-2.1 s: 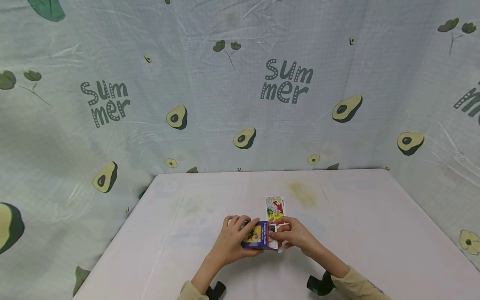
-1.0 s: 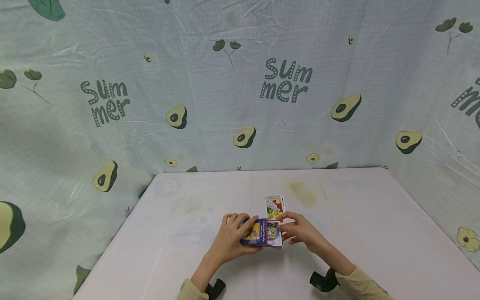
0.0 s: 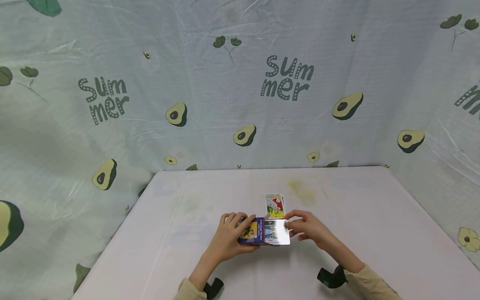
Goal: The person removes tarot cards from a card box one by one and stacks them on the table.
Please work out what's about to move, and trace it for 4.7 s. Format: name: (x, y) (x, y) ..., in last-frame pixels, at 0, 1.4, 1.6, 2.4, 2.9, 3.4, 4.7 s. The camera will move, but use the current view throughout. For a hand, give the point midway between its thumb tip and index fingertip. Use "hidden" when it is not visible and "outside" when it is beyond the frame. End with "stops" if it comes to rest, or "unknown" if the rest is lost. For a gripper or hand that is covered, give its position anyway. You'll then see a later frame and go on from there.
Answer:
tarot card with blue figure: (275, 232) (280, 231) (281, 231) (281, 212) (279, 204) stops
right hand: (280, 221) (289, 219) (290, 218) (295, 208) (292, 206) (288, 208) (282, 211)

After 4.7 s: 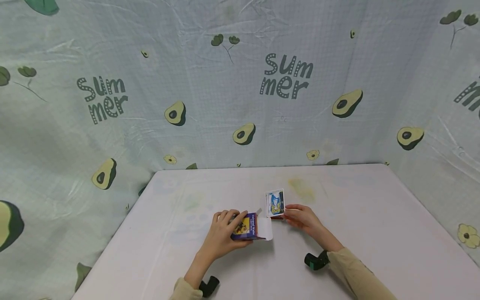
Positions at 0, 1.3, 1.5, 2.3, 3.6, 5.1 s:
right hand: (282, 209) (284, 212) (285, 212) (281, 213) (270, 224) (264, 227)

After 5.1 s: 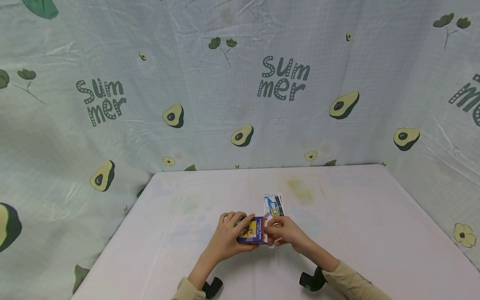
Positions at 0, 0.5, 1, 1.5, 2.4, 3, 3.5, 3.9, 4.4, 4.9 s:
yellow tarot card: hidden (267, 230) (268, 232) (269, 232) (271, 231) (274, 230) (277, 228) (280, 226) (282, 218) (279, 205)
right hand: (262, 228) (262, 228) (265, 227) (269, 226) (277, 223) (281, 221) (286, 220) (289, 217) (293, 210) (292, 205)

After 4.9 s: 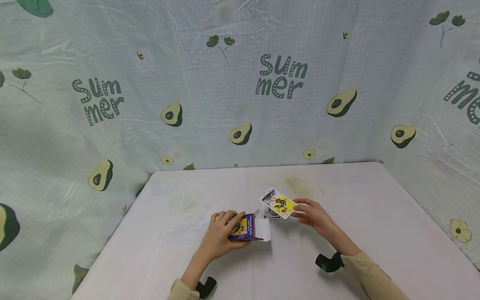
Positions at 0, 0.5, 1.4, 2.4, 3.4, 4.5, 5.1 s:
right hand: (291, 203) (288, 201) (284, 201) (280, 207) (281, 212) (279, 210) (274, 212)

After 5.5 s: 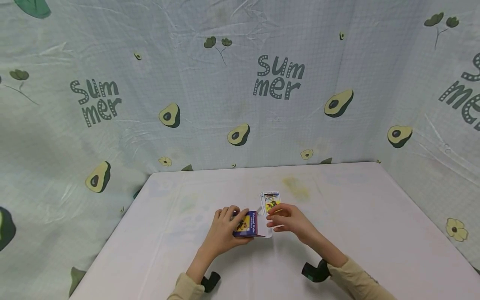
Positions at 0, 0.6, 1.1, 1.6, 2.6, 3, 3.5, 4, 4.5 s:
right hand: (267, 215) (259, 220) (256, 222) (255, 224) (257, 224) (259, 224) (260, 222) (265, 221) (270, 220)

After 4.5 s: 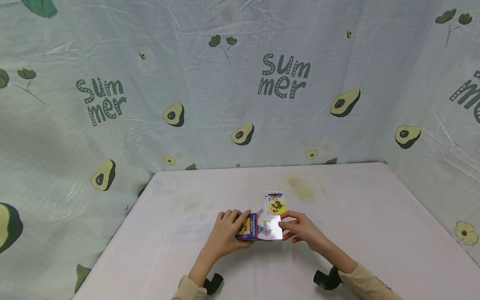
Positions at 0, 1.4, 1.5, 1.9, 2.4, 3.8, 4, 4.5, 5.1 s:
pale tarot card with yellow edge: (269, 227) (278, 226) (279, 225) (281, 223) (282, 218) (274, 201) stops
right hand: (274, 221) (289, 218) (289, 217) (292, 215) (294, 211) (285, 203) stops

